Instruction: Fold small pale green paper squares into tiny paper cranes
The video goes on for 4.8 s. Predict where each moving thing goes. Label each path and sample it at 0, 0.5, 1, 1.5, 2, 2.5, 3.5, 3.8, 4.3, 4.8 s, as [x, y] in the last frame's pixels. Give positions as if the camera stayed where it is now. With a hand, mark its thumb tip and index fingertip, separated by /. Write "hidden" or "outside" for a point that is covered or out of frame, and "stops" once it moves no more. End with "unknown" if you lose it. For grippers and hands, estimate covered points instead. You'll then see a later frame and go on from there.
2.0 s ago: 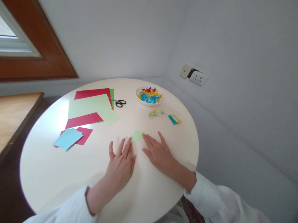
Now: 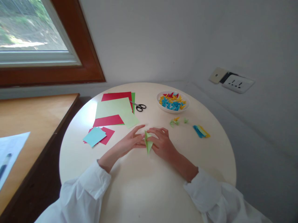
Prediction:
pale green folded origami paper: [148, 142] [145, 139] [146, 136] [148, 134] [148, 138] [149, 135] [146, 132] stops
left hand: [146, 134]/[146, 126] [142, 138]/[146, 128] [141, 135]/[144, 133] [142, 138]/[143, 134] [143, 140]/[145, 139] stops
right hand: [152, 140]/[145, 141] [154, 138]/[147, 139] [156, 137]/[149, 136] [154, 136]/[152, 134] [150, 140]/[151, 141] [147, 139]/[154, 132] [149, 136]/[151, 135] [150, 135]/[150, 136] stops

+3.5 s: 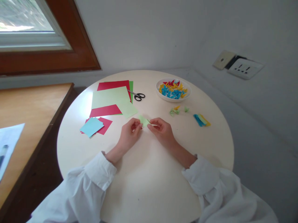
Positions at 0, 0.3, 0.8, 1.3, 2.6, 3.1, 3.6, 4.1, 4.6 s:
left hand: [142, 125]/[141, 126] [143, 126]/[141, 128] [144, 125]/[142, 127] [145, 127]/[142, 127] [146, 128]/[146, 125] [147, 127]/[143, 123] [146, 127]/[146, 128] [148, 127]/[144, 133] [146, 127]/[143, 131]

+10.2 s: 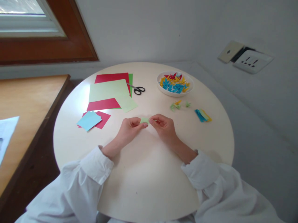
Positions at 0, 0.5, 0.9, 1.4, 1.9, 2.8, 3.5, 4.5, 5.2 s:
pale green folded origami paper: [144, 120] [144, 125] [149, 122] [149, 123] [148, 118] [149, 118] [149, 117] [152, 121] [150, 120]
left hand: [147, 124]/[138, 131] [147, 126]/[145, 131] [146, 124]/[149, 127] [146, 124]/[148, 126] [144, 119]/[144, 123] [145, 119]/[143, 117] [144, 120]/[143, 119] [145, 125]/[146, 123] [144, 121]/[146, 123]
right hand: [149, 120]/[149, 123] [148, 121]/[149, 123] [150, 118]/[152, 121] [149, 119]/[150, 123] [149, 120]/[151, 108] [147, 122]/[147, 114] [148, 121]/[148, 114] [151, 123]/[150, 120] [148, 121]/[149, 122]

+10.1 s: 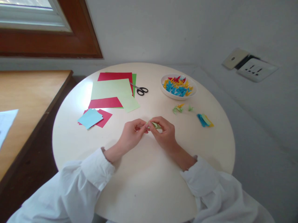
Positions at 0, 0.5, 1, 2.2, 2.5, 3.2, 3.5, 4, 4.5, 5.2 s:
pale green folded origami paper: [156, 125] [147, 119] [143, 122] [143, 123] [143, 123] [142, 121] [142, 123] stops
left hand: [150, 124]/[149, 130] [148, 121]/[145, 122] [145, 123]/[147, 119] [145, 123]/[144, 123] [146, 122]/[144, 122] [147, 122]/[146, 122] [144, 123]/[145, 124] [144, 122]/[144, 121] [143, 123]/[147, 122] [142, 123]/[146, 124]

